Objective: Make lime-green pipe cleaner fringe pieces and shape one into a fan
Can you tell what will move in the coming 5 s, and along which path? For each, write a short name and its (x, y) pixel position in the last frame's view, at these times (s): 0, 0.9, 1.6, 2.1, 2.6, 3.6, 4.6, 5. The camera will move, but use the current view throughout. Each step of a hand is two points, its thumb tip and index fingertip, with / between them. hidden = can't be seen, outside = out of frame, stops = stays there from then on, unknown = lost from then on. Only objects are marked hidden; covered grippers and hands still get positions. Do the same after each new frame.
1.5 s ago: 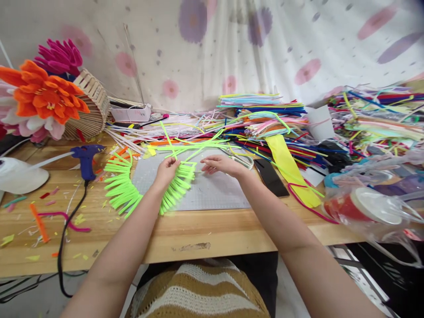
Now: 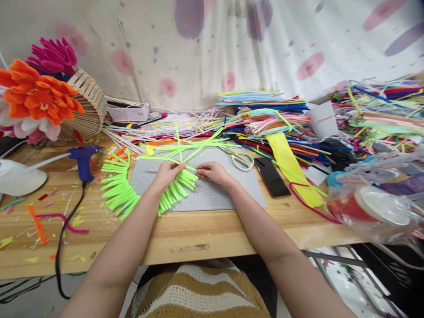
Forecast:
lime-green pipe cleaner: (182, 165) (184, 166) (185, 167) (185, 167) (187, 168) (192, 162) (188, 165) (186, 165)
lime-green pipe cleaner: hidden hidden hidden hidden hidden hidden (218, 189) (209, 187)
left hand: (189, 165)/(185, 167) (190, 167)/(183, 157) (192, 169)/(183, 157) (193, 170)/(188, 160) (189, 167)/(177, 162) (190, 165)/(190, 163) (185, 166)/(184, 159) (182, 165)/(184, 162)
right hand: (196, 172)/(195, 173) (195, 171)/(196, 174) (190, 169)/(192, 168) (189, 173)/(192, 169) (189, 172)/(193, 168) (192, 165)/(196, 159) (195, 171)/(195, 174) (188, 171)/(193, 174)

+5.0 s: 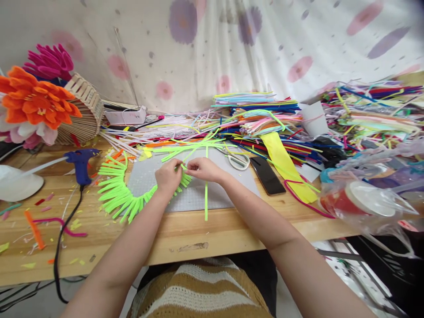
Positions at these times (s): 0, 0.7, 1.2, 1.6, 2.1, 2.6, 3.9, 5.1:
lime-green pipe cleaner: (206, 186) (214, 171) stops
left hand: (180, 166)/(181, 163) (188, 167)/(179, 158) (189, 165)/(187, 167) (185, 164)/(184, 167) (190, 167)/(184, 166) (183, 161)/(182, 161) stops
right hand: (186, 171)/(191, 175) (184, 163)/(186, 164) (189, 160)/(190, 161) (186, 164)/(185, 162) (187, 162)/(183, 162) (185, 163)/(186, 166) (191, 167)/(194, 172) (190, 174)/(187, 172)

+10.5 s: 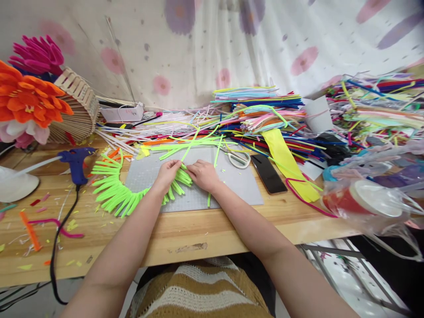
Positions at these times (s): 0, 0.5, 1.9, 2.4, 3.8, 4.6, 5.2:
right hand: (186, 171)/(188, 172) (188, 169)/(188, 170) (187, 173)/(185, 174) (189, 170)/(187, 171) (189, 162)/(190, 167) stops

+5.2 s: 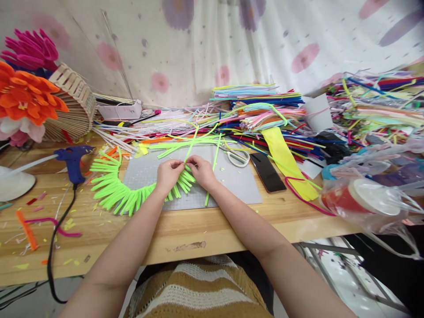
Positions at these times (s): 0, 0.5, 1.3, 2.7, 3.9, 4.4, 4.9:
lime-green pipe cleaner fringe: (130, 200) (130, 199) (131, 199) (130, 198) (132, 198) (128, 199) (124, 207)
left hand: (184, 164)/(185, 164) (185, 164)/(185, 164) (183, 163)/(184, 164) (182, 166)/(184, 165) (184, 156)/(180, 166) (186, 159)/(179, 169) (176, 161)/(172, 175)
right hand: (189, 164)/(185, 164) (188, 163)/(187, 164) (188, 167)/(186, 169) (188, 167)/(187, 169) (185, 167)/(189, 173) (179, 174)/(188, 182) (176, 180)/(185, 188)

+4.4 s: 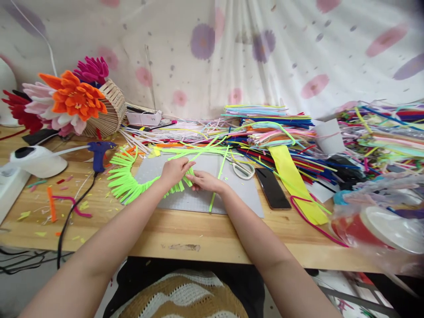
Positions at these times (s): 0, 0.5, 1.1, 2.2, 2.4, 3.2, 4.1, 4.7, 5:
lime-green pipe cleaner fringe: (137, 190) (133, 197) (141, 184) (181, 174) (181, 174) (178, 155) stops
lime-green pipe cleaner: (219, 173) (219, 173) (219, 173) (220, 180) (219, 185) (218, 181) (226, 179) (232, 178) (232, 178)
left hand: (193, 163)/(186, 171) (184, 163)/(179, 175) (170, 158)/(169, 154) (156, 159)/(160, 159) (165, 167)/(165, 167) (168, 157)/(165, 156) (186, 172)/(182, 167) stops
right hand: (185, 175)/(192, 185) (181, 180)/(188, 189) (193, 171)/(196, 179) (220, 190)/(215, 189) (212, 188)/(210, 188) (194, 175)/(197, 169) (216, 161)/(213, 162) (198, 177)/(197, 177) (196, 176)/(196, 176)

